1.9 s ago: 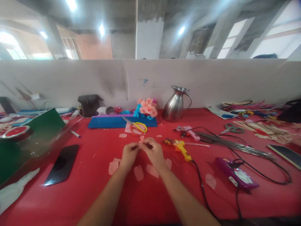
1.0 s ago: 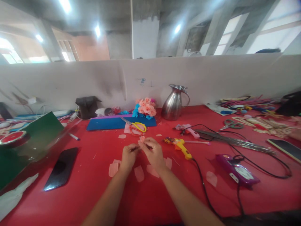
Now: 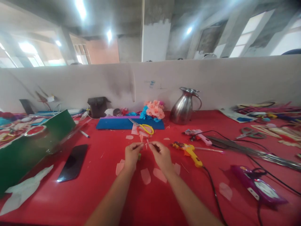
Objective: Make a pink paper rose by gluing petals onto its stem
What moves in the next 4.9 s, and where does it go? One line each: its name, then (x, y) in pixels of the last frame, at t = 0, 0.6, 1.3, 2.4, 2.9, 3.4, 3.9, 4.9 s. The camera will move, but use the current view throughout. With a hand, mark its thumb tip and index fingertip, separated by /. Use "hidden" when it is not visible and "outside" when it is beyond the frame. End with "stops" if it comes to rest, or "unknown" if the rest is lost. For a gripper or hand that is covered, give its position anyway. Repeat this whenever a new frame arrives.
pink paper rosebud on stem: (146, 145) (146, 144) (148, 143) (147, 142) (149, 148) (158, 156) (149, 148) (141, 145)
pink paper petal: (176, 169) (176, 169) (176, 169) (176, 169) (168, 170) (169, 169) (158, 164) (153, 160)
left hand: (145, 145)/(144, 144) (144, 145)/(143, 143) (149, 150)/(149, 148) (146, 148)/(146, 150) (153, 161)/(154, 159) (155, 164)/(155, 164) (152, 158)/(152, 159) (155, 155)/(154, 155)
right hand: (150, 144)/(149, 145) (155, 141)/(153, 142) (166, 177)/(162, 179) (167, 176)/(164, 179) (173, 168)/(172, 171) (170, 169)/(167, 170) (161, 156)/(156, 158) (157, 162)/(155, 156)

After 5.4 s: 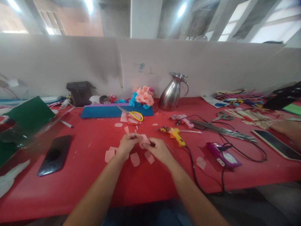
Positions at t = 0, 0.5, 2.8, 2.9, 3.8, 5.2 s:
pink paper rosebud on stem: (128, 131) (125, 132) (114, 127) (115, 126) (122, 128) (122, 128)
yellow and red handled scissors: (132, 115) (132, 115) hidden hidden hidden (157, 167)
pink paper petal: (143, 141) (140, 135) (133, 130) (135, 130) (139, 137) (140, 139)
pink paper petal: hidden (147, 141) (158, 151) stops
right hand: (144, 144)/(150, 148) (149, 141)/(145, 141) unknown

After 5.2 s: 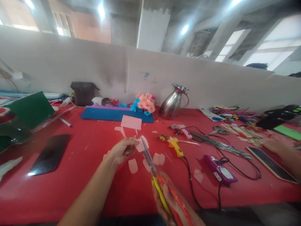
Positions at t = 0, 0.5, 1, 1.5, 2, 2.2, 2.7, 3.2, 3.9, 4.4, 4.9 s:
pink paper rosebud on stem: (123, 132) (123, 133) (123, 133) (124, 133) (125, 133) (125, 133) (115, 130) (96, 133) (122, 132) stops
yellow and red handled scissors: (156, 176) (156, 176) (156, 176) (156, 177) (157, 178) (157, 178) (162, 171) (131, 121) (131, 124) stops
yellow hot glue gun: (174, 143) (174, 143) (174, 143) (174, 143) (174, 143) (174, 143) (174, 143) (174, 143) (173, 143) (169, 133) (157, 139)
pink paper petal: (140, 145) (140, 145) (140, 146) (140, 147) (139, 147) (139, 148) (131, 138) (114, 128) (136, 143) (135, 143) (134, 144)
left hand: (138, 142)/(132, 144) (139, 143)/(131, 146) (139, 143)/(132, 146) (139, 144)/(134, 146) (139, 144)/(135, 146) (139, 144)/(135, 146) (130, 135)/(125, 139) (113, 126)/(112, 130) (138, 140)/(135, 140) (134, 142)/(132, 143) (132, 143)/(131, 144)
right hand: (157, 187)/(151, 181) (160, 184)/(148, 188) (161, 182)/(147, 176) (160, 183)/(148, 179) (160, 184)/(149, 181) (159, 183)/(148, 185) (165, 168)/(157, 189) (129, 126)/(130, 120) (169, 142)/(169, 142) (166, 142)/(164, 138) (155, 145)/(154, 138)

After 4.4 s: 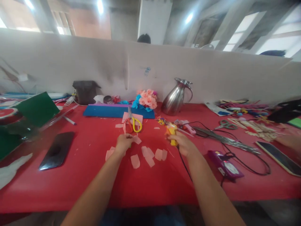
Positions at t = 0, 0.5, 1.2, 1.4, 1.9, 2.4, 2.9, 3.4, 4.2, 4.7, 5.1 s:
pink paper rosebud on stem: (125, 129) (125, 129) (126, 129) (126, 129) (127, 128) (127, 128) (128, 128) (127, 129) (134, 125) (136, 127) (139, 129)
yellow hot glue gun: (171, 129) (158, 135) (155, 139) (155, 139) (155, 138) (156, 138) (157, 137) (177, 135) (180, 137) stops
pink paper petal: (137, 139) (136, 141) (135, 140) (135, 140) (135, 141) (136, 141) (137, 141) (140, 140) (147, 128) (150, 126) (147, 128)
left hand: (136, 139)/(134, 140) (135, 140)/(133, 141) (134, 140)/(134, 141) (135, 140)/(134, 142) (136, 142)/(136, 142) (137, 142)/(136, 142) (138, 142)/(135, 142) (140, 140)/(139, 140) (138, 134)/(138, 133) (138, 131)/(136, 132) (139, 134)/(138, 134)
right hand: (168, 138)/(166, 134) (157, 141)/(156, 134) (154, 144)/(153, 134) (153, 144)/(153, 135) (154, 144)/(153, 135) (154, 143)/(153, 134) (155, 142)/(155, 133) (177, 136)/(179, 140) (148, 126)/(146, 129) (153, 124)/(151, 126) (150, 126)/(147, 128)

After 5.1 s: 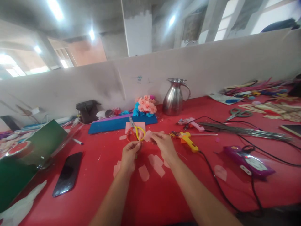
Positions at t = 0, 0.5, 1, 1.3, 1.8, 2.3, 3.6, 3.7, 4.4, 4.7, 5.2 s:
right hand: (150, 133)/(148, 136) (149, 135)/(146, 137) (149, 135)/(147, 138) (148, 135)/(146, 139) (148, 136)/(146, 140) (149, 134)/(147, 137) (143, 142)/(141, 142) (143, 142)/(141, 141) (142, 141)/(140, 140) (142, 141)/(141, 141) (143, 141)/(143, 143)

